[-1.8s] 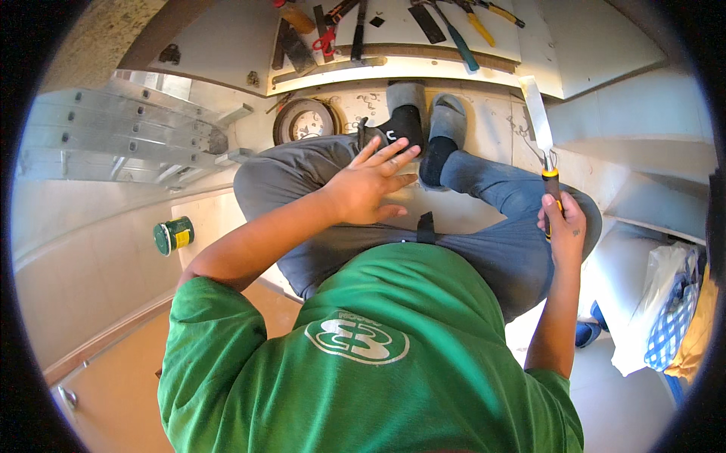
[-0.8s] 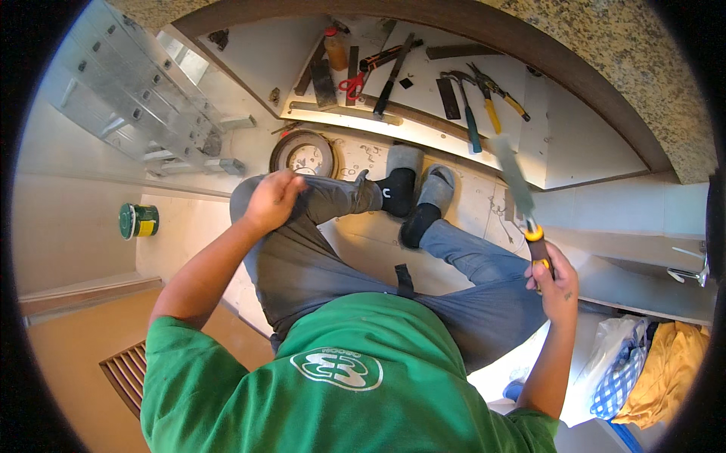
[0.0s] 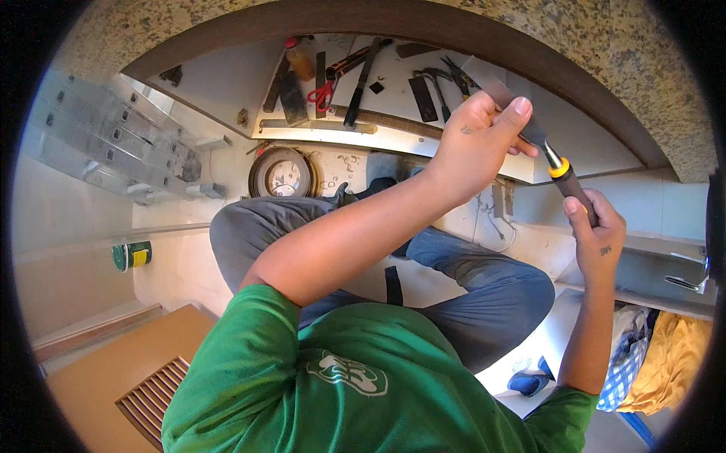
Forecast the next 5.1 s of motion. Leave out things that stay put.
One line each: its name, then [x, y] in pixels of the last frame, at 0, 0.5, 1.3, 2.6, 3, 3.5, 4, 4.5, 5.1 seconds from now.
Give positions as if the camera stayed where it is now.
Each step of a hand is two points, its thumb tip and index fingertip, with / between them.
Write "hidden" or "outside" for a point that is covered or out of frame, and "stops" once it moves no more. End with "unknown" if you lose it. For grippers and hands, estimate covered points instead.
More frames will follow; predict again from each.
chisel with black and yellow handle: [544, 145] [554, 139] [558, 134] [550, 132] [552, 130] [525, 114] [538, 153] [544, 151] [553, 141]
left hand: [526, 102]/[523, 116] [539, 91]/[535, 115] [545, 90]/[544, 118] [535, 87]/[541, 115] [532, 80]/[533, 105] [495, 63]/[498, 86] [383, 43]/[386, 53] [331, 96]/[326, 100] [544, 103]/[524, 109]
right hand: [565, 199]/[575, 201] [580, 191]/[589, 198] [586, 181]/[597, 192] [585, 191]/[595, 199] [584, 180]/[595, 190] [557, 167]/[574, 173] [569, 202]/[581, 212] [574, 207]/[584, 216] [584, 197]/[590, 209]

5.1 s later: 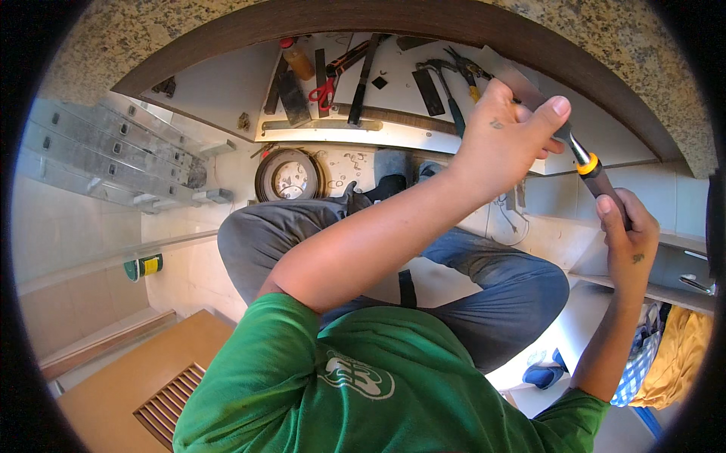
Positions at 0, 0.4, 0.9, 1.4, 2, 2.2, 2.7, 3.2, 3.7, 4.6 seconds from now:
chisel with black and yellow handle: [568, 137] [572, 133] [565, 133] [568, 132] [559, 125] [547, 114] [508, 109] [542, 119] [531, 109] [545, 119]
left hand: [560, 98]/[537, 104] [561, 89]/[530, 99] [557, 89]/[534, 101] [553, 85]/[527, 95] [548, 80]/[518, 88] [534, 74]/[506, 82] [484, 66]/[461, 80] [525, 75]/[505, 84] [517, 70]/[490, 78] [526, 78]/[504, 85]
right hand: [600, 196]/[606, 207] [600, 190]/[608, 199] [600, 193]/[609, 203] [597, 187]/[608, 197] [594, 179]/[605, 187] [589, 178]/[602, 184] [557, 164]/[576, 169] [582, 179]/[596, 185] [572, 169]/[590, 176] [580, 175]/[593, 182]

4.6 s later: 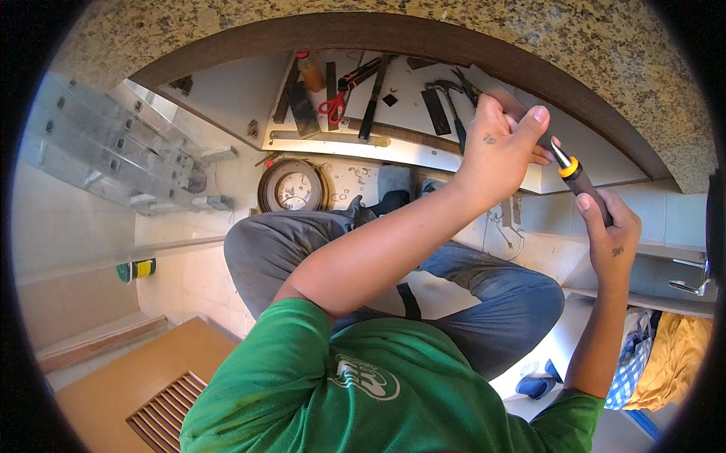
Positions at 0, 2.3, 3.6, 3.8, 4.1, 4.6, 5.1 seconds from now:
chisel with black and yellow handle: [551, 145] [532, 222] [537, 140] [533, 136] [532, 137] [536, 131] [519, 123]
left hand: [539, 109]/[517, 113] [316, 172]/[315, 171] [493, 82]/[503, 91] [486, 77]/[494, 89] [498, 80]/[501, 95] [498, 75]/[503, 91] [482, 67]/[497, 84]
right hand: [579, 195]/[589, 201] [548, 260]/[547, 256] [568, 190]/[561, 151] [567, 185]/[559, 145] [568, 188]/[562, 148] [569, 179]/[559, 139] [560, 174]/[549, 130]

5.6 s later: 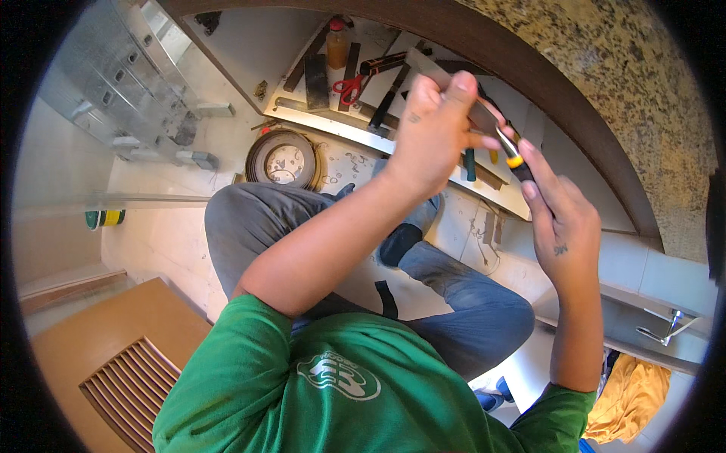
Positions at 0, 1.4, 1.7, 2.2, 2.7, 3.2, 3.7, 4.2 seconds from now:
chisel with black and yellow handle: [497, 131] [557, 169] [555, 165] [557, 162] [534, 147] [525, 142] [539, 167] [544, 163]
left hand: [467, 69]/[463, 87] [543, 110]/[536, 119] [539, 106]/[536, 120] [532, 95]/[529, 115] [522, 87]/[526, 110] [501, 83]/[507, 103] [525, 108]/[517, 119] [532, 104]/[525, 116]
right hand: [530, 191]/[526, 146] [571, 224]/[576, 186] [570, 220]/[573, 182] [570, 209]/[576, 169] [554, 206]/[557, 166] [544, 195]/[548, 156] [552, 220]/[559, 183] [558, 216]/[564, 179]

